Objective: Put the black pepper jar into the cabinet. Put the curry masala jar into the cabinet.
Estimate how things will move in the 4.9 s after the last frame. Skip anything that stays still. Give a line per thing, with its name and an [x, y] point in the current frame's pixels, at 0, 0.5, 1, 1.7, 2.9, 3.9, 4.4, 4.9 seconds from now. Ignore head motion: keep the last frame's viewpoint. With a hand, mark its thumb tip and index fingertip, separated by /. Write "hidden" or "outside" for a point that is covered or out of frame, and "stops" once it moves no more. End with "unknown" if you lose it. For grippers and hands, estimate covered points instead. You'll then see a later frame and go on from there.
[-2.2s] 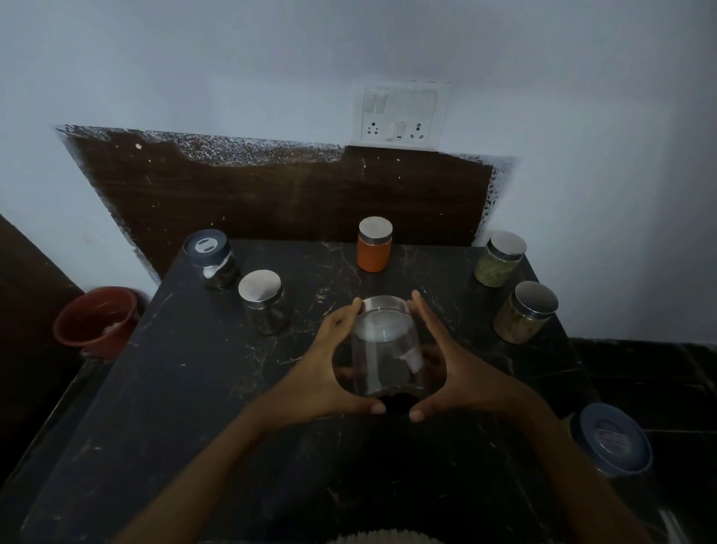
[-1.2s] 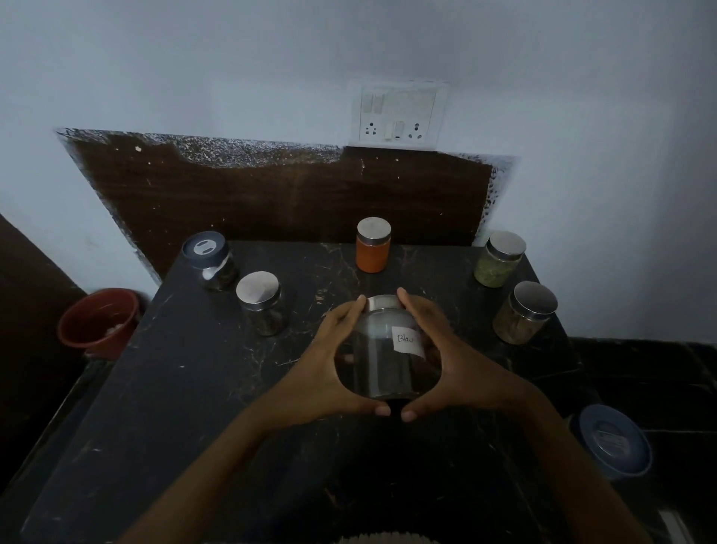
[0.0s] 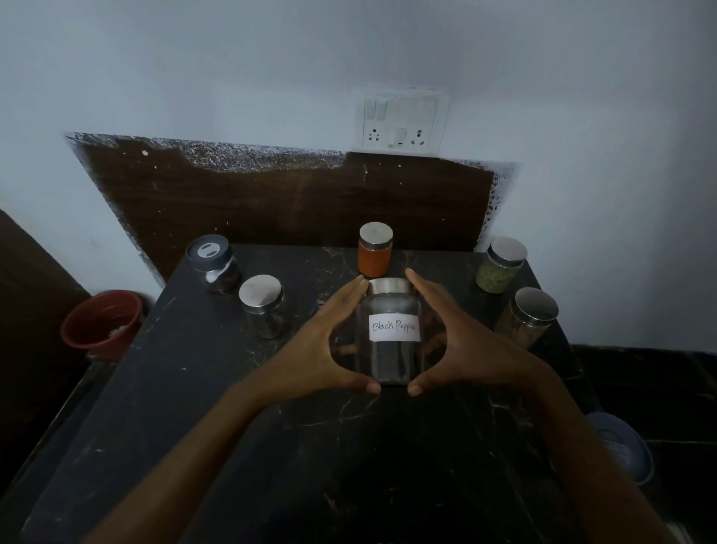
black pepper jar with steel lid: [391, 333] [387, 131] outside outside outside hidden hidden hidden
garam masala jar with gray lid: [614, 451] [614, 451] [614, 451] [614, 451] [614, 451] [614, 451] [598, 447] [566, 431]
left hand: [378, 386]/[371, 276] [381, 220]/[360, 64] outside outside outside [598, 446]/[622, 412] [571, 482]/[595, 431] [557, 481]/[558, 363]
right hand: [405, 389]/[405, 265] [402, 228]/[420, 54] outside outside outside [631, 446]/[630, 411] [590, 469]/[605, 427] [587, 407]/[562, 379]

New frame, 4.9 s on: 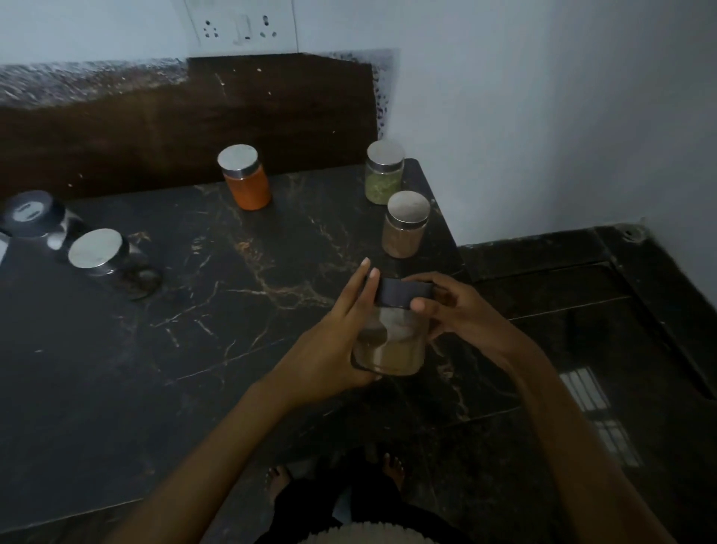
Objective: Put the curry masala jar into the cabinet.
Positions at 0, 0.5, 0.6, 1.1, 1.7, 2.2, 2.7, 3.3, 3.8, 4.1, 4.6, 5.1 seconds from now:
garam masala jar with gray lid: [395, 329] [314, 318] [309, 316] [290, 319] [283, 323] [271, 318] [264, 316] [260, 302] [126, 104] outside hidden hidden
left hand: [390, 376]/[377, 264] [316, 376]/[297, 261] [308, 376]/[285, 262] [299, 378]/[271, 257] [292, 382]/[264, 260] [283, 387]/[239, 256] [278, 379]/[235, 250] [271, 364]/[231, 238] [170, 198]/outside unknown
right hand: [411, 302]/[399, 279] [338, 366]/[338, 256] [333, 386]/[329, 261] [308, 377]/[297, 258] [297, 381]/[286, 257] [299, 374]/[284, 251] [291, 372]/[274, 248] [283, 358]/[268, 236] [164, 194]/[131, 3] unknown

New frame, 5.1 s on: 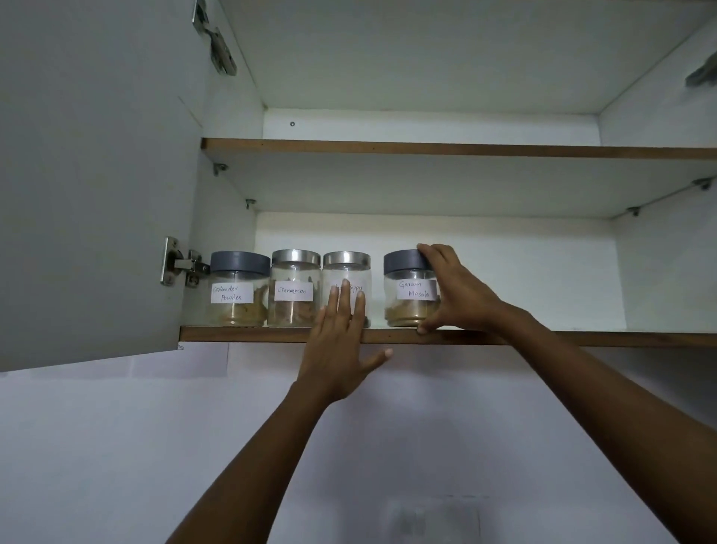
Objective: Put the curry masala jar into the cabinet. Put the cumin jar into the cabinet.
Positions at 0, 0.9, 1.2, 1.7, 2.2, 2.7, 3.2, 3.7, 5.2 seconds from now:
left hand: [391, 344]/[356, 283] [403, 358]/[376, 297] [538, 482]/[517, 415] outside outside unknown
right hand: [419, 334]/[418, 247] [421, 354]/[438, 280] [533, 473]/[522, 408] outside outside outside outside unknown

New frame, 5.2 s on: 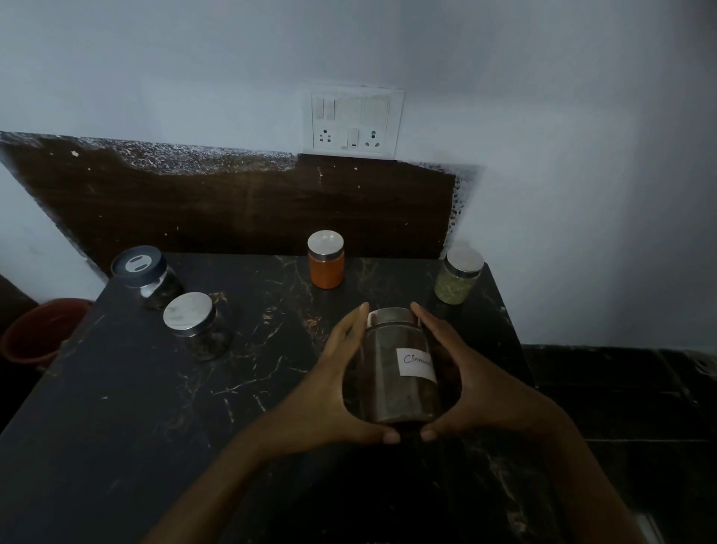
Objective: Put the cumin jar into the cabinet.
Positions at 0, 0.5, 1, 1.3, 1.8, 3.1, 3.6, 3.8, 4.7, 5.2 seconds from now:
cinnamon jar with steel lid: [399, 367] [401, 357] [425, 172] outside hidden outside hidden hidden hidden hidden
green fennel jar with steel lid: [458, 276] [458, 276] [458, 276] [458, 276] [458, 276] [458, 276] [458, 276] [458, 276] [460, 272] [471, 265]
left hand: [397, 437]/[375, 300] [396, 422]/[378, 293] [418, 258]/[401, 81] outside outside outside [401, 80]/outside [426, 206]/[431, 143] [448, 299]/[462, 260] [443, 307]/[472, 228]
right hand: [414, 434]/[413, 302] [419, 426]/[417, 288] [442, 260]/[456, 80] outside unknown

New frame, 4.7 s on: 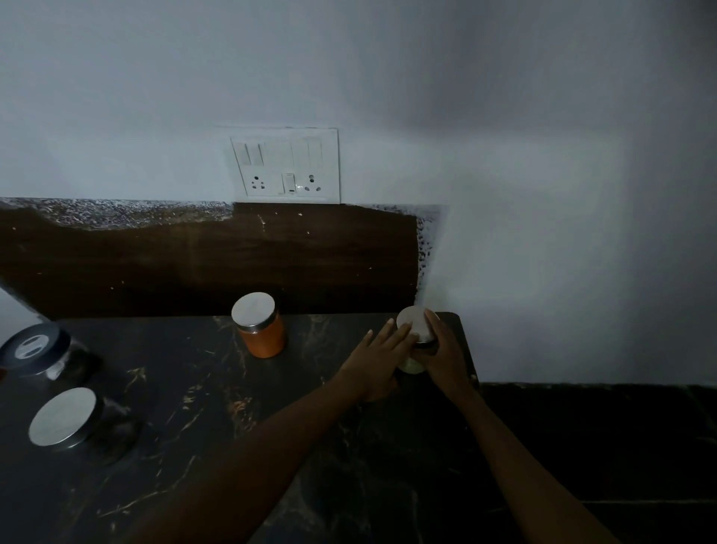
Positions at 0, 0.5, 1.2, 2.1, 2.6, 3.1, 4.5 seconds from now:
green fennel jar with steel lid: [413, 341] [396, 364] outside outside outside outside outside
left hand: [397, 378]/[414, 328] [369, 412]/[391, 316] outside/[180, 428] outside/[137, 465] outside/[139, 467] outside/[157, 462] outside/[161, 465]
right hand: [407, 348]/[428, 312] [404, 347]/[412, 303] [229, 503]/[264, 395] outside/[208, 451] outside/[224, 448] outside/[226, 447] outside/[218, 458]

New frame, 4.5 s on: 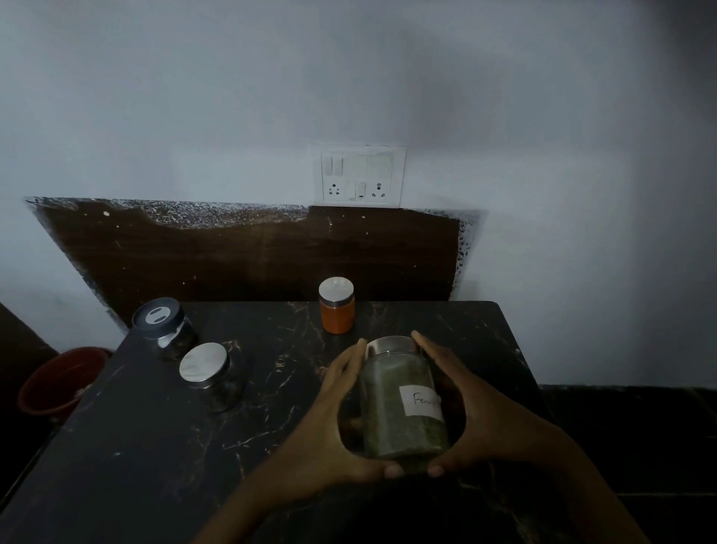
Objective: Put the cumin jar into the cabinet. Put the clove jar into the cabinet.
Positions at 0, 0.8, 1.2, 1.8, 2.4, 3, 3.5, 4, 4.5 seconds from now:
green fennel jar with steel lid: [402, 399] [401, 405] [405, 376] [446, 82] outside outside outside outside outside
left hand: [402, 475]/[373, 337] [400, 472]/[376, 332] [403, 442]/[382, 302] [428, 200]/outside unknown
right hand: [419, 469]/[415, 329] [418, 472]/[415, 335] [423, 444]/[417, 306] [446, 209]/outside unknown

